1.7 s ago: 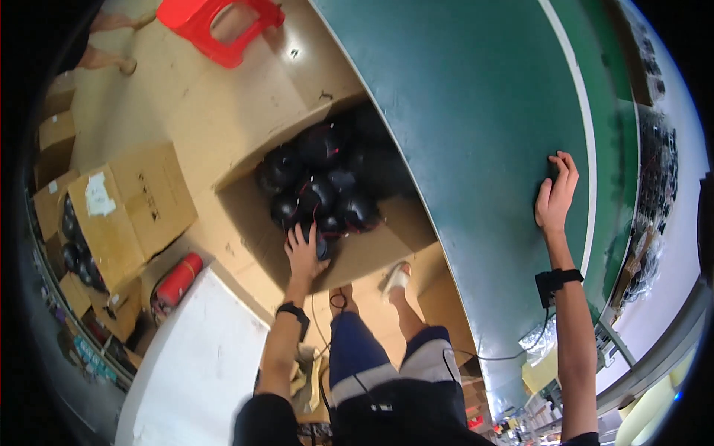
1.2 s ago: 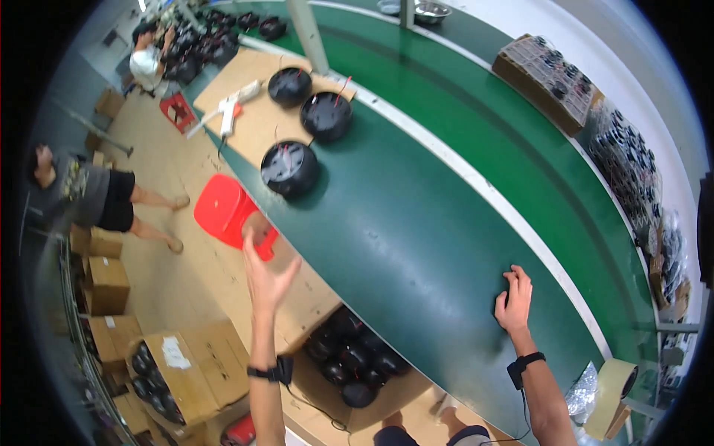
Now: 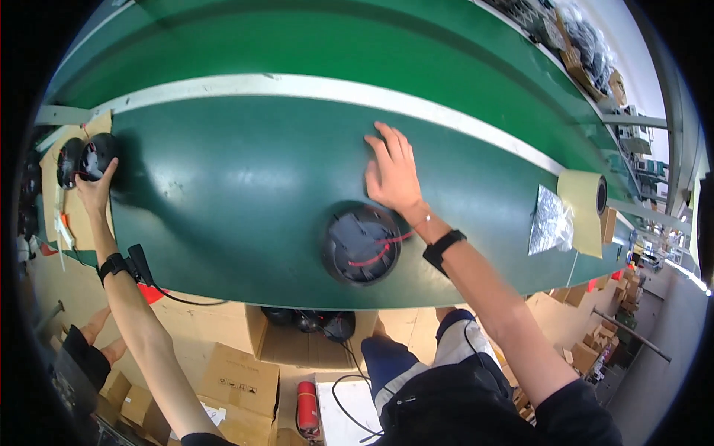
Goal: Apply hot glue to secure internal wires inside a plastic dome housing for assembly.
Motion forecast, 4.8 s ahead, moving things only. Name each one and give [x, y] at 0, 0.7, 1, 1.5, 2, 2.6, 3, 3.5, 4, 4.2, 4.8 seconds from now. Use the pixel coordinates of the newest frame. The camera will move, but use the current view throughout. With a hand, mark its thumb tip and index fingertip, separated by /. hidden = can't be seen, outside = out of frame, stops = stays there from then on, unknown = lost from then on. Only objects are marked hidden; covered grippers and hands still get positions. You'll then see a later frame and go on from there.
black plastic dome housing: [361, 243] [382, 232] [484, 205] [538, 202] stops
black plastic dome housing: [98, 157] [306, 248] [446, 220] [522, 257] stops
black plastic dome housing: [70, 163] [70, 163] [70, 163] [70, 163] [70, 163] [87, 144] [194, 250] [469, 189] [509, 169] stops
left hand: [114, 158]/[78, 164] [309, 263]/[251, 222] [434, 242]/[416, 191] [460, 283]/[451, 245] [101, 199]/[71, 202] [96, 141]/[75, 144] [205, 252]/[156, 212] [456, 198]/[454, 138] [279, 343]/[274, 343] [236, 386]/[231, 380] [185, 359]/[188, 356]
right hand: [375, 165]/[370, 137] [401, 248]/[410, 193] [513, 197]/[505, 177] [504, 292]/[506, 280] [272, 246]/[271, 216] [264, 248]/[267, 220] [300, 243]/[306, 216] [450, 279]/[479, 263] [401, 374]/[403, 361] [386, 368]/[383, 358] [178, 337]/[180, 330]

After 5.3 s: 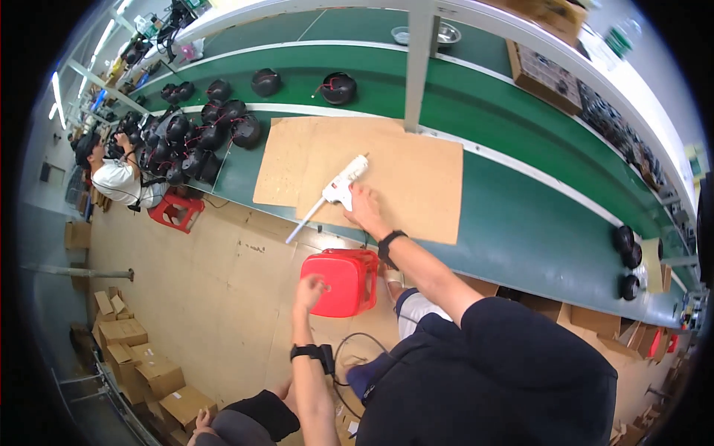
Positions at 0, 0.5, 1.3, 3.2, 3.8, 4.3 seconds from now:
black plastic dome housing: [338, 88] [338, 88] [346, 84] [337, 172] stops
white hot glue gun: [344, 182] [385, 148] [407, 184] [346, 168] [353, 174] [351, 176]
left hand: [321, 280]/[323, 276] [221, 155]/[227, 155] [346, 87]/[347, 84] [346, 140]/[346, 141] stops
right hand: [347, 215]/[355, 188] [378, 173]/[376, 168] [392, 220]/[402, 209] [337, 186]/[349, 183] [343, 188]/[360, 187] [334, 192]/[356, 194]

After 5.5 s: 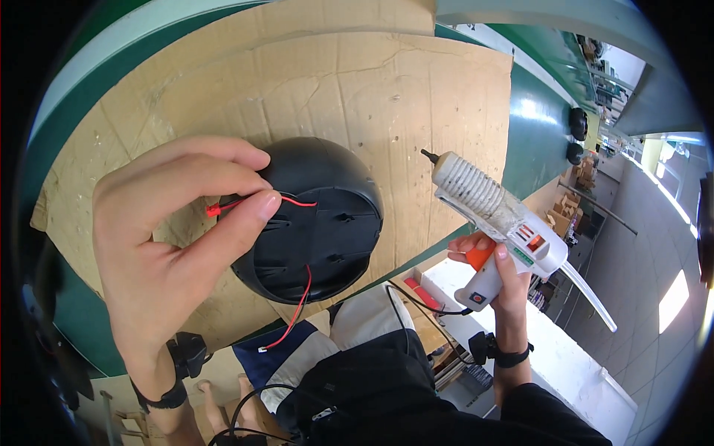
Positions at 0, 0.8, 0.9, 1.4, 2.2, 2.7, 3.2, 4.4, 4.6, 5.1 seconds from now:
black plastic dome housing: [307, 220] [303, 221] [295, 228] [293, 237] [287, 241] [299, 220] [297, 220] [307, 217] stops
white hot glue gun: [502, 221] [511, 305] [473, 305] [462, 292] [471, 292] [479, 290] [472, 295] [481, 313] [490, 316] [490, 311]
left hand: [247, 206]/[241, 188] [273, 182]/[271, 167] [292, 165]/[292, 157] [321, 154]/[318, 152] [311, 156]/[310, 151] [267, 258]/[270, 239] [278, 287]/[282, 267] [295, 334]/[306, 317] [300, 340]/[304, 322] [305, 343]/[316, 327]
right hand: [496, 246]/[475, 244] [514, 314]/[508, 279] [479, 292]/[472, 252] [445, 313]/[451, 279] [457, 325]/[471, 300] [462, 315]/[479, 298] [446, 324]/[470, 310] [464, 321]/[495, 297] [478, 331]/[506, 305] [468, 353]/[489, 317]

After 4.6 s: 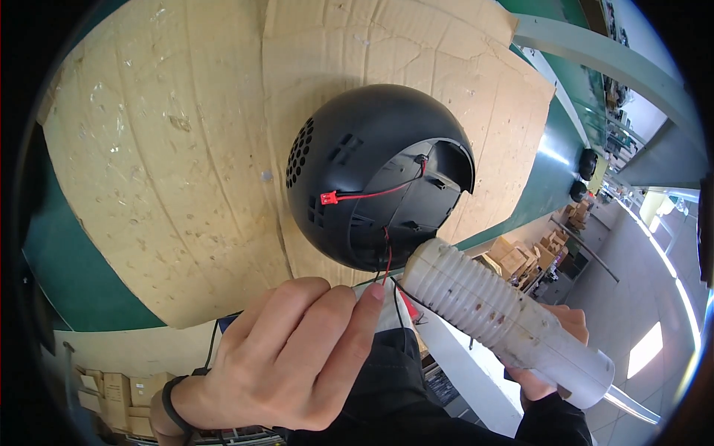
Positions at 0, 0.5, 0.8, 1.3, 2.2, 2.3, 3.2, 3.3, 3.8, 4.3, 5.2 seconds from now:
black plastic dome housing: [379, 178] [389, 177] [386, 177] [402, 173] [390, 168] [394, 169] [347, 159] [328, 163] [509, 146] [566, 187] [576, 191]
white hot glue gun: [510, 320] [513, 314] [511, 315] [517, 316] [525, 332] [528, 334] [576, 298] [555, 287] [521, 290] [509, 299] [532, 275]
left hand: [337, 319]/[355, 297] [342, 323]/[371, 304] [343, 323]/[371, 305] [348, 280]/[389, 254] [296, 198]/[318, 171] [310, 174]/[336, 144] [370, 197]/[374, 89] [348, 192]/[369, 79] [528, 151]/[521, 112] [550, 178]/[549, 164] unknown
right hand: [498, 333]/[525, 311] [490, 353]/[508, 321] [488, 355]/[505, 324] [491, 373]/[508, 332] [503, 360]/[542, 319] [507, 361]/[547, 323] [556, 327]/[560, 296] [536, 310]/[539, 283] [519, 299]/[513, 291] [509, 307]/[502, 301] [520, 316]/[510, 280]

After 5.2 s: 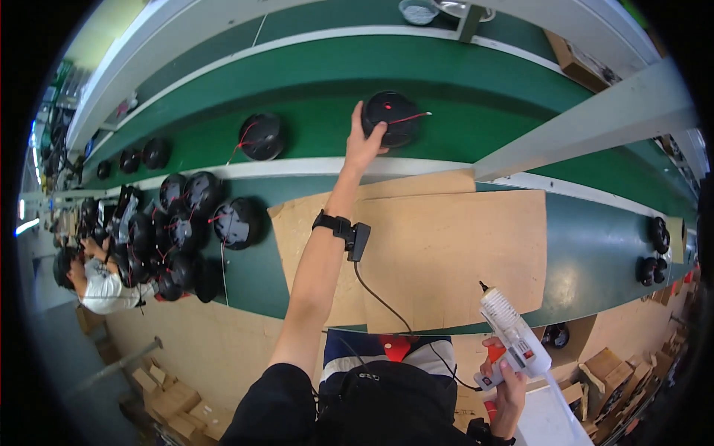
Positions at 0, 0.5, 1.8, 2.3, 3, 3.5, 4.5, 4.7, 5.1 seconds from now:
black plastic dome housing: [390, 119] [420, 273] [419, 272] [419, 276] [420, 277] [421, 279] [422, 272] stops
white hot glue gun: [514, 332] [504, 306] hidden [473, 330] [473, 331] [471, 334] [468, 332] [468, 334] [475, 338]
left hand: [383, 124]/[359, 104] [409, 295]/[398, 249] [451, 245]/[450, 248] [453, 246]/[453, 247] [448, 249]/[450, 246] [449, 247]/[451, 243] [403, 301]/[421, 291] stops
right hand: [499, 361]/[500, 338] [501, 331]/[481, 324] unknown

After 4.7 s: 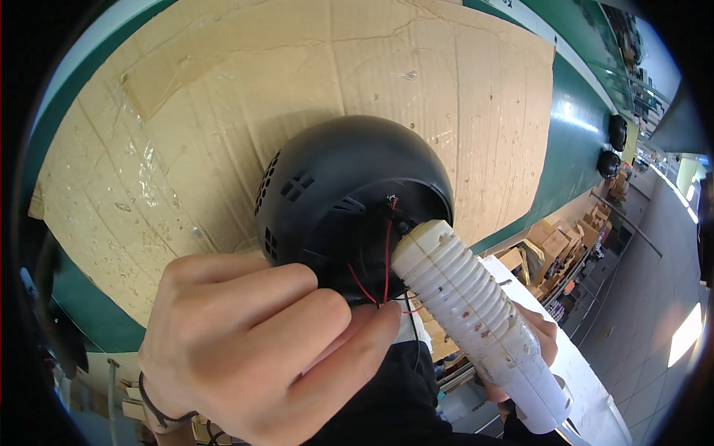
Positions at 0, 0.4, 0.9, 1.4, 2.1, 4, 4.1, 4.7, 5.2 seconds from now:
black plastic dome housing: [355, 206] [359, 205] [378, 220] [368, 207] [357, 213] [349, 201] [352, 201] [349, 202] [358, 208]
white hot glue gun: [483, 322] [488, 318] [494, 332] [488, 333] [486, 349] [484, 355] [484, 355] [481, 351] [497, 372]
left hand: [350, 340]/[395, 311] [353, 334]/[398, 307] [405, 164]/[439, 119] [359, 331]/[365, 310] [341, 326]/[341, 336] [335, 278]/[332, 228] [333, 270]/[331, 215] [316, 259]/[313, 208] [300, 221]/[298, 174]
right hand: [460, 358]/[473, 335] [460, 351]/[474, 330] [449, 352]/[468, 328] [468, 365]/[490, 335] [450, 388]/[482, 327] [458, 374]/[475, 351] [457, 373]/[475, 350] [452, 370]/[473, 350] [476, 387]/[490, 363]

